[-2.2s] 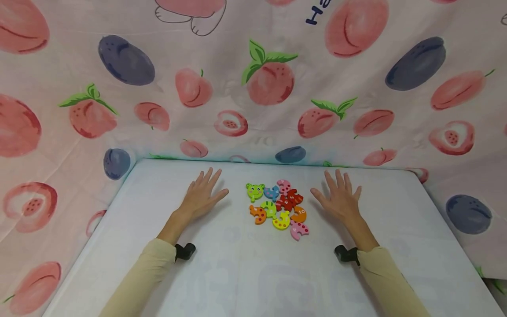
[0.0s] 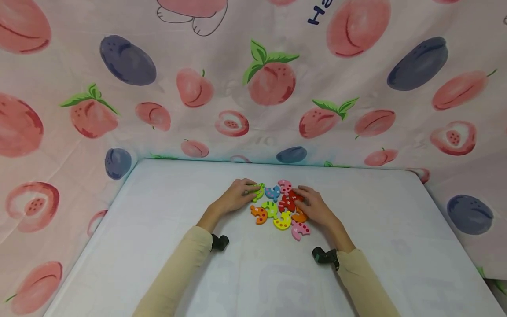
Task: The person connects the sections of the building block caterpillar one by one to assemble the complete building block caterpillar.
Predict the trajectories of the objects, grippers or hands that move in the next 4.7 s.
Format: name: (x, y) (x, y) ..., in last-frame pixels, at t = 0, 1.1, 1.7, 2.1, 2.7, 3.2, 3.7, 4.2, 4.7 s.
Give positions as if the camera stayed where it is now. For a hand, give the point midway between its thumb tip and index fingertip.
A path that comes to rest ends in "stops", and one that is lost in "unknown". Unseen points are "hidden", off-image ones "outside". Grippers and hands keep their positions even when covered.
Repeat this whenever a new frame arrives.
green caterpillar head block: (257, 190) (254, 194) (243, 197) (214, 198) (206, 200) stops
red caterpillar body block: (295, 195) (302, 194) (297, 190) (264, 199) (224, 206) (220, 201) stops
left hand: (260, 191) (259, 195) (248, 198) (219, 201) (211, 201) stops
right hand: (295, 196) (303, 194) (294, 190) (262, 199) (224, 204) (219, 199) stops

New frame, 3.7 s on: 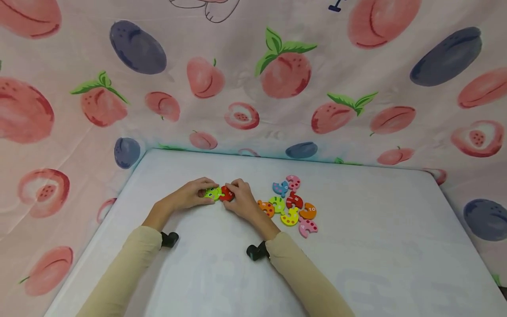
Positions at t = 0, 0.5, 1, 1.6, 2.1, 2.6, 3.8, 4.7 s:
right hand: (226, 192) (225, 192) (225, 193) (225, 192) (224, 192) (225, 192) (240, 202) (260, 214)

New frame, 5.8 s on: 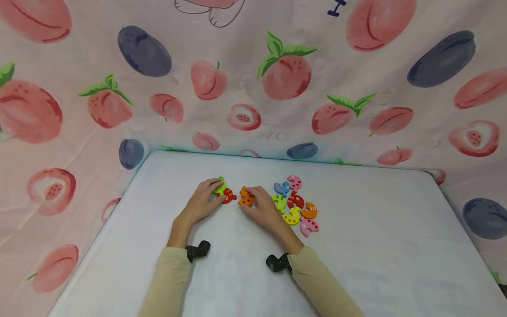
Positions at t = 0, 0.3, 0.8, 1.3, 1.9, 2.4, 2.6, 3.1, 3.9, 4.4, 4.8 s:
orange dotted caterpillar body block: (246, 197) (242, 198) (240, 196) (238, 195) (236, 195) (236, 196) stops
left hand: (226, 190) (227, 191) (229, 194) (229, 194) (229, 194) (229, 194) (230, 194) (235, 195) stops
right hand: (244, 197) (240, 197) (239, 195) (237, 195) (235, 194) (235, 196) (237, 198) (254, 210) (291, 203) (310, 200) (316, 206)

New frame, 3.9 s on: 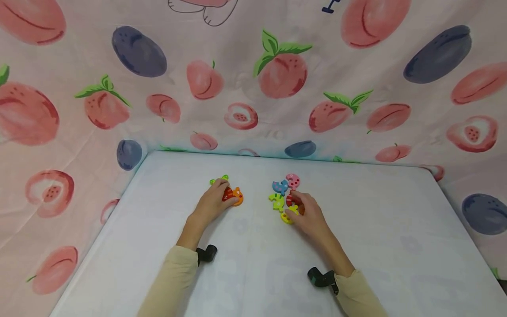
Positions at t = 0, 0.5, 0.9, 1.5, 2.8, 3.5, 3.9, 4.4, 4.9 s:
green caterpillar head block: (220, 181) (220, 181) (222, 181) (223, 182) (230, 180) stops
pink dotted caterpillar body block: (307, 224) (307, 224) (307, 224) (305, 226) (298, 231) (266, 202) (247, 194) (242, 193) (242, 193)
right hand: (289, 201) (309, 199) (314, 205) (304, 229) (294, 233) (263, 203) (245, 194) (240, 193) (240, 193)

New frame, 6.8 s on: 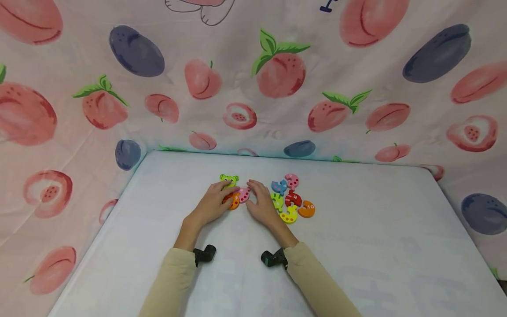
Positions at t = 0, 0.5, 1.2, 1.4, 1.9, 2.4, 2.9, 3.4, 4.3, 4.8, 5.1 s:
lime green caterpillar body block: (277, 202) (277, 202) (277, 202) (277, 202) (277, 202) (277, 202) (272, 204) (268, 206) (257, 192) (252, 191) (251, 192)
right hand: (248, 190) (252, 194) (268, 199) (285, 198) (300, 200) (287, 201) (272, 208) (268, 210) (255, 193) (250, 191) (250, 192)

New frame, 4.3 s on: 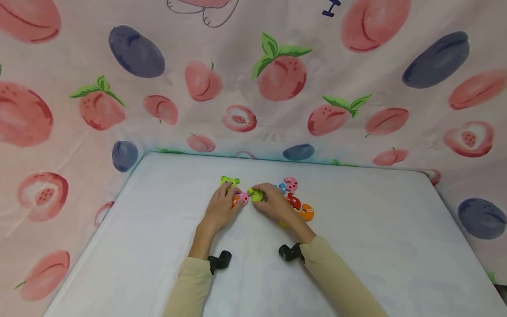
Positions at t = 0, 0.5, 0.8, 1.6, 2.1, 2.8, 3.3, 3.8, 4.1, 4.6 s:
right hand: (254, 195) (249, 194) (249, 194) (260, 206) (278, 206) (306, 204) (308, 207) (306, 204) (304, 201) (296, 196)

